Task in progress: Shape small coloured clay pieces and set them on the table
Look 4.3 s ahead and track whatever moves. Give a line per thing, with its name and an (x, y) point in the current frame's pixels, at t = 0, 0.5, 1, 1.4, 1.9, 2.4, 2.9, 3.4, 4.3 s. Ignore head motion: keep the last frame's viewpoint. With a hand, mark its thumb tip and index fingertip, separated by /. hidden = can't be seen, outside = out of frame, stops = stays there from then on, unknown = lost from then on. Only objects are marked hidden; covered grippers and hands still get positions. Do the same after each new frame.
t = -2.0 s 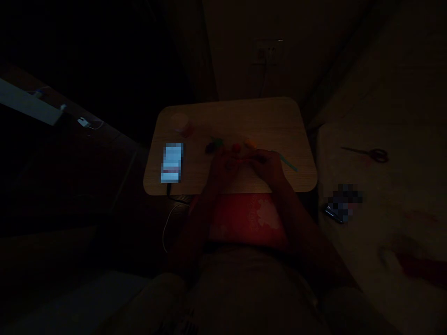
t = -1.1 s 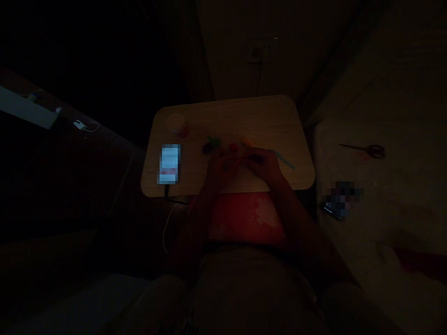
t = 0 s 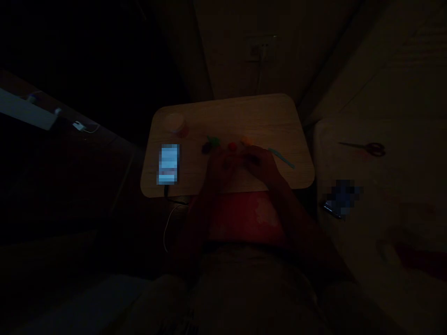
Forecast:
thin reddish modelling tool: hidden hidden hidden hidden hidden hidden hidden (255, 150) (249, 157)
left hand: (239, 160)/(235, 157) (228, 154)/(229, 158) (236, 159)/(236, 148) (239, 161)/(240, 154) (243, 166)/(242, 158) (242, 167)/(242, 159) (241, 164)/(241, 164) (229, 154)/(229, 158) (243, 163)/(237, 161)
right hand: (241, 160)/(236, 158) (246, 159)/(239, 158) (238, 162)/(235, 158) (238, 163)/(235, 159) (239, 162)/(239, 161) (238, 164)/(239, 165) (238, 162)/(241, 166) (249, 152)/(246, 153) (240, 166)/(239, 155)

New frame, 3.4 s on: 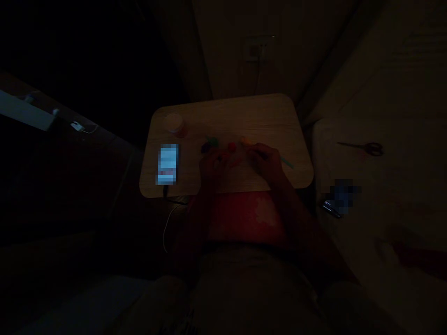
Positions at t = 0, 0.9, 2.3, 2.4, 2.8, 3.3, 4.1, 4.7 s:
thin reddish modelling tool: (254, 150) (248, 157) hidden hidden hidden hidden (252, 150) (252, 149)
left hand: (228, 154)/(229, 158) (242, 163)/(237, 160) (243, 165)/(237, 164) (243, 166)/(238, 163) (243, 166)/(241, 164) (242, 164)/(241, 164) (235, 158)/(234, 160) (234, 158)/(233, 159)
right hand: (249, 152)/(245, 153) (239, 166)/(238, 155) (238, 164)/(238, 161) (238, 164)/(238, 162) (239, 163)/(240, 164) (241, 163)/(239, 165) (248, 152)/(244, 155) (247, 155)/(250, 157)

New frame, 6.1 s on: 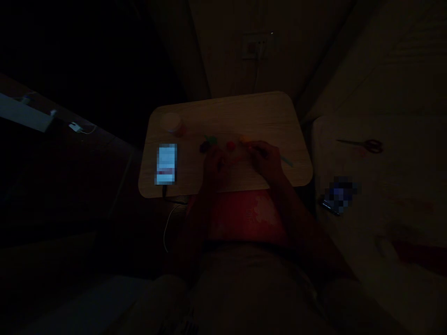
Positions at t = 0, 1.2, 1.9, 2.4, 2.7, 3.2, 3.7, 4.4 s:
left hand: (225, 157)/(225, 164) (228, 167)/(229, 167) (228, 164)/(230, 165) (229, 163)/(230, 165) (234, 157)/(232, 157) (237, 161)/(235, 158) stops
right hand: (249, 149)/(244, 146) (251, 147)/(246, 146) (251, 145)/(252, 159) unknown

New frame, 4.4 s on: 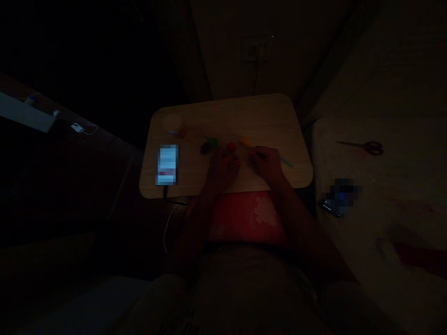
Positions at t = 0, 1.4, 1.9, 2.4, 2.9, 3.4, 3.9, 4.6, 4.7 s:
left hand: (239, 163)/(237, 158) (239, 162)/(237, 160) (240, 161)/(237, 159) (239, 162)/(238, 153) (238, 163)/(241, 161) (242, 166)/(236, 169) (238, 164)/(240, 161) stops
right hand: (247, 152)/(250, 161) (249, 149)/(242, 145) (245, 156)/(246, 153) (241, 158)/(243, 164) (238, 162)/(237, 165) (237, 168)/(238, 166) stops

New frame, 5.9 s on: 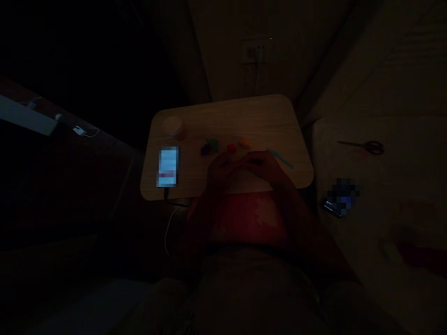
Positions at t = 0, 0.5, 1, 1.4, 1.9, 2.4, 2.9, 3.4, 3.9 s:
left hand: (243, 168)/(244, 163) (241, 166)/(240, 165) (241, 167)/(239, 168) (234, 161)/(236, 164) (242, 165)/(239, 167) (238, 164)/(238, 170) (241, 165)/(237, 166) (241, 163)/(240, 164) (236, 163)/(237, 168)
right hand: (240, 167)/(241, 166) (241, 166)/(240, 166) (242, 162)/(242, 167) (243, 160)/(244, 167) (246, 157)/(247, 164) stops

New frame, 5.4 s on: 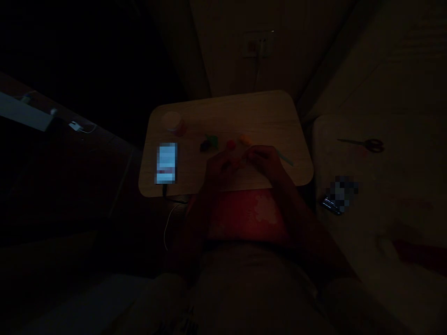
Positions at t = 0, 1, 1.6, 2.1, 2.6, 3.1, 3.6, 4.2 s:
left hand: (242, 162)/(236, 166) (241, 163)/(234, 170) (241, 160)/(240, 159) (240, 162)/(241, 158) (241, 163)/(239, 155) stops
right hand: (246, 154)/(246, 161) (246, 154)/(246, 161) (245, 156)/(244, 159) (239, 164)/(241, 162) (245, 153)/(248, 152) (245, 157)/(244, 155) stops

